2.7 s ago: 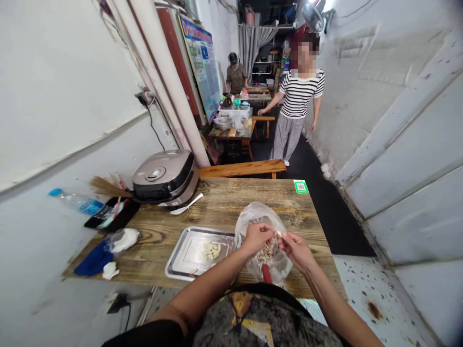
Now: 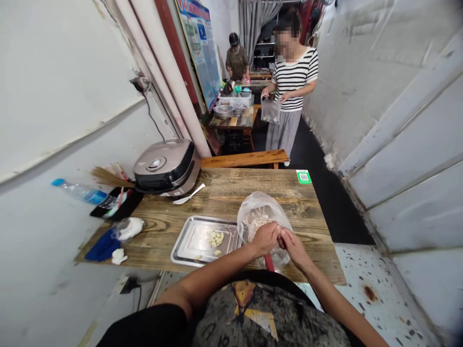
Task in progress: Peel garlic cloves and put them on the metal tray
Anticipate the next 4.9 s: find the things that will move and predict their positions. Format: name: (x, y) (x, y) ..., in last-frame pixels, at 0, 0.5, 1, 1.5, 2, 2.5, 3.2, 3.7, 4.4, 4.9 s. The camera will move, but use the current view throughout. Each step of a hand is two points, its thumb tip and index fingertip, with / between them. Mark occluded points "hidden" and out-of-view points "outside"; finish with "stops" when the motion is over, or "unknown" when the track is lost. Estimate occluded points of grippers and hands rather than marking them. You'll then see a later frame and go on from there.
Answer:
left hand: (279, 227)/(279, 235) (279, 220)/(277, 229) (280, 227)/(280, 226) (282, 218)/(282, 225) (283, 222)/(283, 224) (277, 231)/(278, 223) (229, 229)/(230, 233) (205, 221)/(208, 224) (269, 225)/(272, 224) (273, 228)/(272, 229)

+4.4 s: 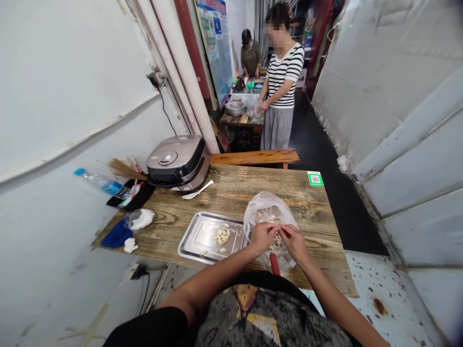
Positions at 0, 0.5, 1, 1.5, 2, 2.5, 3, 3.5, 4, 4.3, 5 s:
garlic clove: (279, 227) (280, 233) (281, 229) (290, 226) (288, 227) (283, 227) (285, 223) (289, 225) (288, 224) (286, 224) (292, 219)
left hand: (277, 228)/(280, 227) (281, 232)/(280, 233) (279, 230)/(279, 230) (277, 226)/(276, 227) (285, 228)/(288, 229) (281, 228)/(283, 231) (275, 223)/(277, 225) (284, 229)/(283, 232) (287, 225)/(289, 224) (285, 225)/(289, 226) (282, 226)/(281, 229)
right hand: (280, 230)/(277, 226) (283, 233)/(281, 234) (282, 231)/(281, 230) (292, 225)/(292, 223) (289, 229)/(288, 224) (286, 232)/(283, 227) (286, 224)/(288, 222) (289, 226)/(291, 221) (289, 229)/(287, 223) (287, 228)/(285, 224) (293, 221)/(290, 214)

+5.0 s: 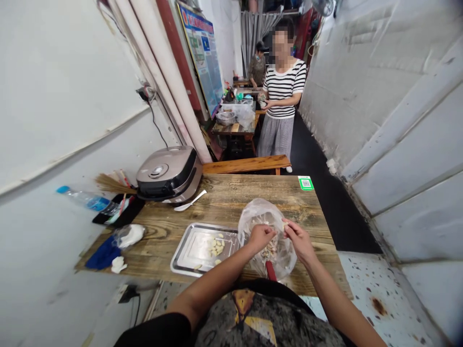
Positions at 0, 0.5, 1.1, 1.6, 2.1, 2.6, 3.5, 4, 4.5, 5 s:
left hand: (275, 232)/(275, 235) (283, 227)/(283, 226) (286, 232)/(286, 230) (285, 229)/(285, 228) (286, 231)/(285, 229) (280, 225)/(282, 226) (282, 231)/(285, 232) (282, 233)/(286, 229) (282, 233)/(287, 231) (284, 232)/(285, 227)
right hand: (285, 226)/(282, 219) (284, 228)/(281, 222) (283, 231)/(281, 230) (282, 229)/(279, 228) (283, 230)/(280, 230) (286, 230)/(281, 229) (287, 228)/(287, 231) (289, 229)/(287, 231) (289, 236)/(284, 235) (287, 234)/(285, 229)

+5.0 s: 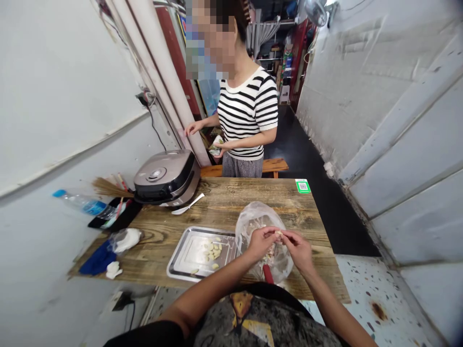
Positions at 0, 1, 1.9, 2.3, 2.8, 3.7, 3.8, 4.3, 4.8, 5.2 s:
left hand: (280, 235)/(281, 230) (277, 234)/(278, 227) (276, 231)/(277, 229) (277, 233)/(278, 227) (276, 231)/(278, 229) (207, 250)/(210, 247) (207, 249)/(210, 244) (219, 239)/(223, 235) (263, 234)/(265, 235) (268, 232)/(266, 236)
right hand: (283, 237)/(280, 232) (279, 238)/(277, 229) (279, 234)/(277, 234) (276, 236)/(276, 233) (276, 235)/(277, 233) (267, 235)/(263, 230) (266, 236)/(263, 233) (267, 237)/(264, 238) (263, 233)/(261, 237) (268, 231)/(265, 230)

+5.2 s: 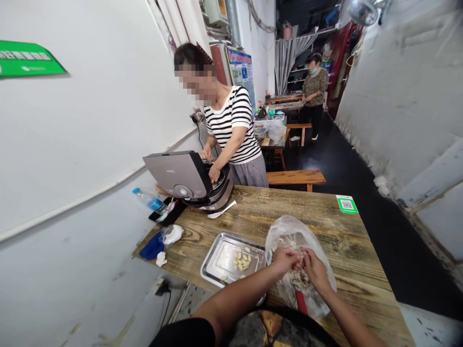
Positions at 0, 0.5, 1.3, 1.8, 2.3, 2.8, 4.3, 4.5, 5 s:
garlic clove: (302, 254) (302, 255) (306, 256) (311, 253) (316, 256) stops
left hand: (304, 255)/(301, 259) (304, 254)/(305, 258) (309, 258)/(307, 262) (309, 253)/(309, 256) (308, 260)/(314, 258) (313, 254)/(315, 257) (316, 256)/(318, 253) (316, 257)/(319, 254) (315, 258)/(319, 257)
right hand: (304, 254)/(300, 251) (307, 258)/(302, 252) (311, 263)/(306, 255) (314, 256)/(311, 249) (321, 256)/(315, 254) (320, 261)/(312, 252) (321, 260)/(314, 254) (323, 260)/(315, 253) (319, 260)/(315, 260)

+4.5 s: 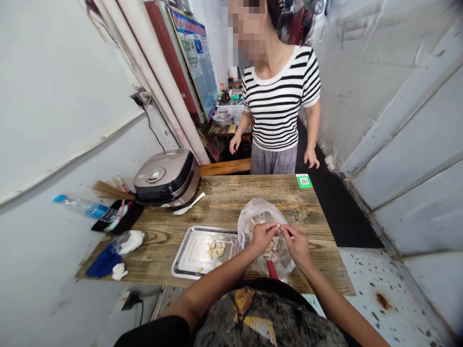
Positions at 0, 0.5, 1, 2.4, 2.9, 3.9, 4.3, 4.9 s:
left hand: (279, 228)/(281, 225) (278, 229)/(282, 227) (275, 228)/(278, 227) (275, 228)/(276, 225) (276, 227)/(278, 233) (275, 229)/(273, 225) (275, 232)/(276, 231) (276, 235)/(275, 232)
right hand: (284, 229)/(278, 225) (281, 230)/(279, 231) (283, 227)/(282, 233) (281, 231)/(275, 230) (280, 233)/(277, 238) (279, 231)/(277, 235) (280, 231)/(278, 233) (277, 234)/(275, 238)

